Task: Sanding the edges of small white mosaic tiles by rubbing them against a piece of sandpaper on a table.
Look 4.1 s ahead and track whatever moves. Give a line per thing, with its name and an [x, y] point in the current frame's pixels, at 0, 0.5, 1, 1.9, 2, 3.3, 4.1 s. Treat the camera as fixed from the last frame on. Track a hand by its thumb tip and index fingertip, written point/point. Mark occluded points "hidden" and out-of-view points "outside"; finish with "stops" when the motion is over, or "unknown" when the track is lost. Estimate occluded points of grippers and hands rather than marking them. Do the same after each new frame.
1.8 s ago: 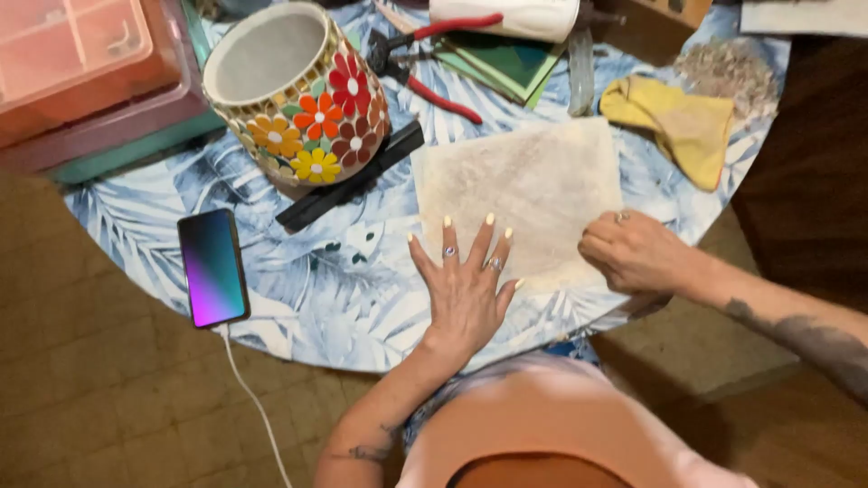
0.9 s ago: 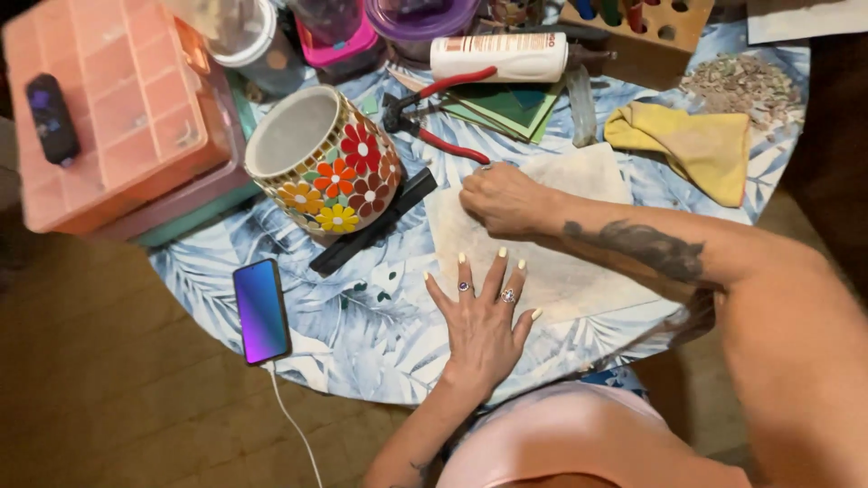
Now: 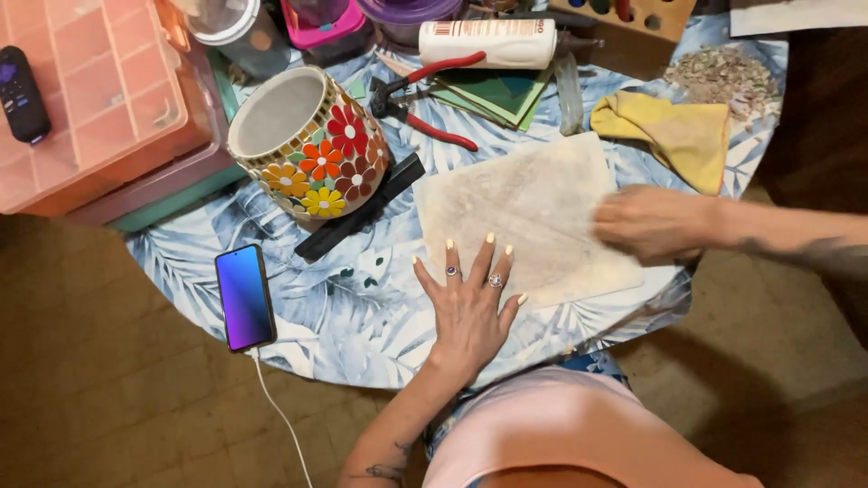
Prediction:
small dark green leaf-shaped mosaic tile: hidden [536, 209] [538, 170] hidden hidden [516, 233] hidden
left hand: [520, 298]/[509, 255] [518, 299]/[503, 252] [510, 304]/[494, 255] [506, 299]/[494, 258] [507, 298]/[494, 258] [511, 244]/[507, 233] [523, 279]/[499, 238]
right hand: [612, 244]/[612, 239] [537, 203]/[554, 224] [540, 165]/[538, 180] [511, 223]/[524, 218] [564, 236]/[577, 229] [523, 223]/[527, 251] [549, 227]/[555, 234]

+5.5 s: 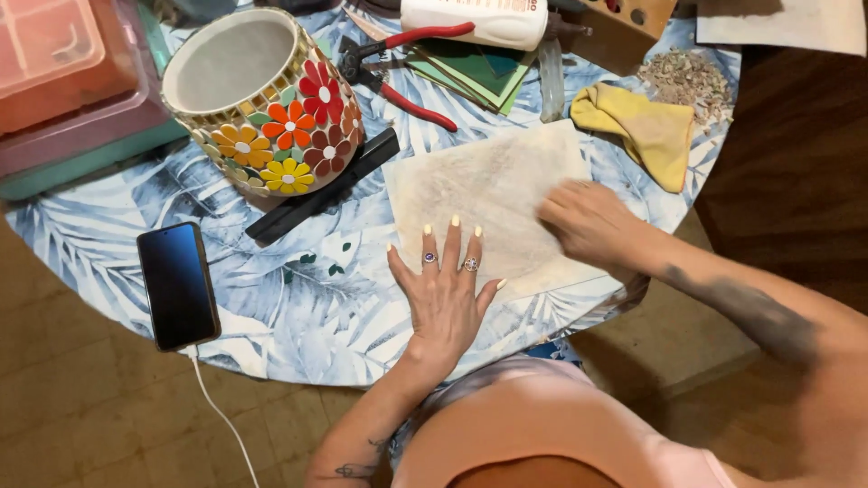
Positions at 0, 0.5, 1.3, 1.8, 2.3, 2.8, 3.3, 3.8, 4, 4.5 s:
left hand: [499, 279]/[477, 239] [501, 280]/[478, 238] [504, 257]/[505, 210] [501, 252]/[504, 221] [496, 290]/[483, 251] stops
right hand: [539, 218]/[549, 223] [486, 191]/[495, 193] [502, 225]/[501, 247] [507, 224]/[511, 253] [564, 231]/[576, 235] [475, 193]/[488, 195] [439, 165]/[453, 165] [465, 175]/[475, 177] [486, 184]/[495, 187] [430, 166]/[443, 165]

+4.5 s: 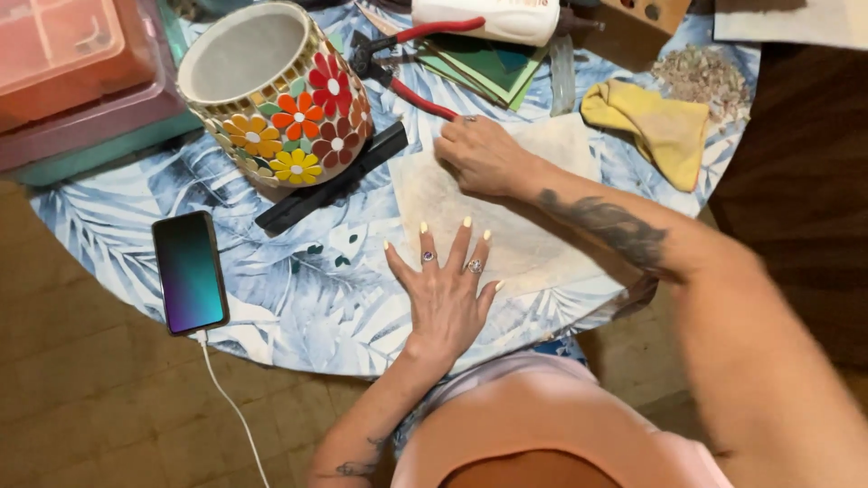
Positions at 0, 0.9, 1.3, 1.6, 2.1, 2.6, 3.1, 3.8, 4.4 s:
left hand: [497, 281]/[486, 242] [497, 285]/[488, 239] [515, 255]/[523, 220] [519, 248]/[521, 226] [514, 252]/[515, 235] [506, 250]/[512, 236] [506, 252]/[510, 242] [498, 278]/[488, 241] [496, 277]/[485, 238]
right hand: [436, 157]/[450, 156] [641, 213]/[642, 205] [526, 231]/[531, 250] [527, 226]/[531, 250] [519, 225]/[527, 250] [515, 231]/[529, 264] [517, 236]/[537, 265] [456, 176]/[463, 170] [458, 177]/[468, 174]

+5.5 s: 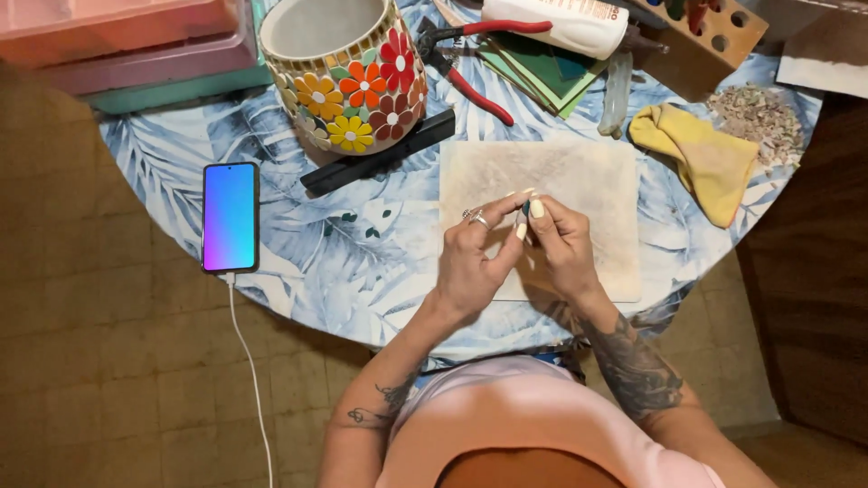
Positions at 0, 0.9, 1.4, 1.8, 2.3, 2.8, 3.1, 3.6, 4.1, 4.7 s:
small dark green leaf-shaped mosaic tile: [526, 209] [528, 217] [530, 220] [530, 221] [527, 223] [602, 204] hidden hidden hidden hidden
left hand: [520, 230]/[526, 194] [528, 231]/[533, 206] [525, 240]/[528, 208] [527, 237]/[530, 210] [528, 234]/[529, 211] [548, 277]/[548, 227] [539, 290]/[529, 247] [573, 294]/[574, 252] stops
right hand: [532, 202]/[523, 233] [552, 196]/[522, 230] [571, 201]/[518, 231] [571, 199]/[514, 230] [541, 216]/[521, 243] [610, 195]/[599, 220] [641, 196]/[644, 219] [572, 155]/[585, 158] [594, 246]/[607, 246] [672, 248]/[679, 258]

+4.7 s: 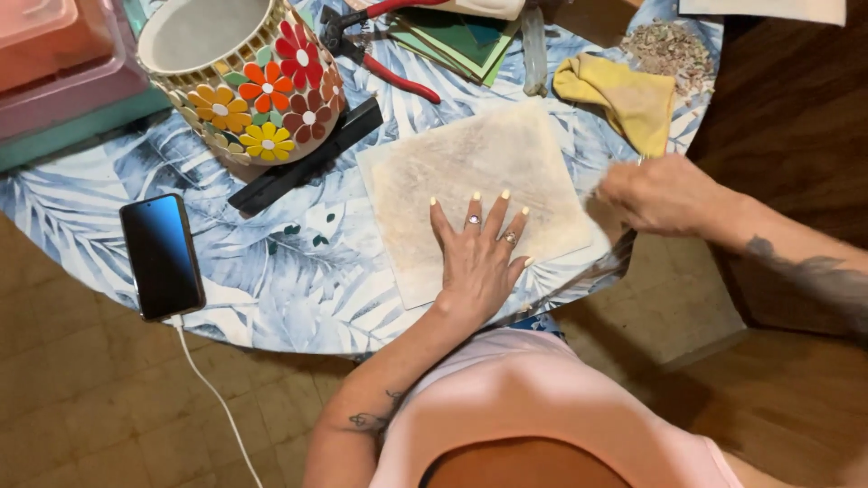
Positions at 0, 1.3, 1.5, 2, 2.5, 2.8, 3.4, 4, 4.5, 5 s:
small dark green leaf-shaped mosaic tile: hidden hidden hidden hidden [510, 201] [509, 199] [497, 208] [398, 221] [336, 230] [324, 227]
left hand: [529, 258]/[526, 211] [526, 257]/[521, 216] [528, 258]/[522, 216] [526, 259]/[523, 217] [508, 225]/[511, 188] [505, 221]/[512, 185] [507, 220]/[508, 181] [375, 261]/[341, 229] [221, 274]/[199, 254] [244, 264]/[221, 261]
right hand: [614, 193]/[622, 202] [530, 192]/[538, 190] [508, 165]/[518, 164] [611, 217]/[620, 212] [516, 193]/[520, 226] [517, 191]/[527, 226] [521, 205]/[502, 230] [392, 225]/[396, 221] [335, 218]/[340, 209] [322, 233]/[328, 221]

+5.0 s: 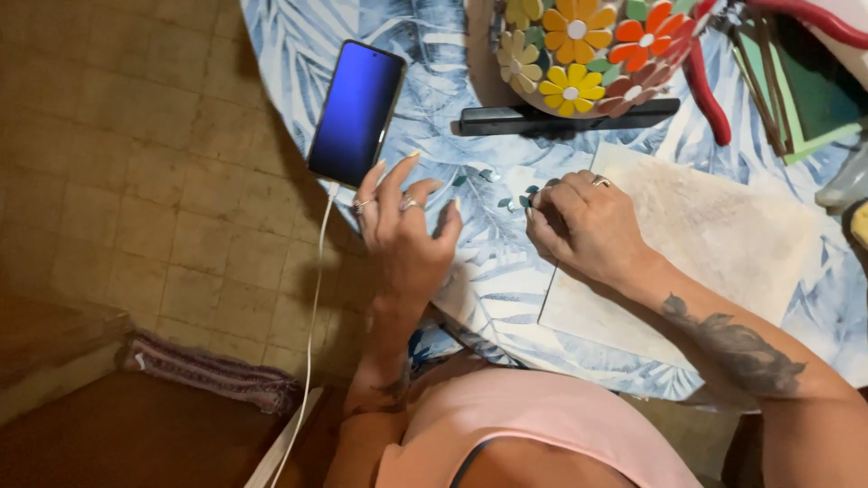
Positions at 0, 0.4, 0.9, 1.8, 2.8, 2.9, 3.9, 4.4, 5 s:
small dark green leaf-shaped mosaic tile: hidden [539, 212] [620, 271] [747, 326] [749, 326] [748, 325] [753, 341] [761, 323] [815, 337]
left hand: [451, 201]/[437, 186] [452, 191]/[444, 184] [606, 273]/[610, 265] [751, 342]/[757, 329] [740, 335]/[762, 325] [742, 334]/[764, 325] [741, 346]/[758, 336] [732, 374]/[751, 336] [686, 410]/[693, 365]
right hand: [530, 213]/[543, 205] [545, 222]/[560, 211] [625, 245]/[601, 263] [754, 318]/[726, 323] [753, 317]/[731, 324] [751, 316]/[729, 323] [764, 331]/[739, 363] [769, 319]/[747, 338] [823, 331]/[804, 356]

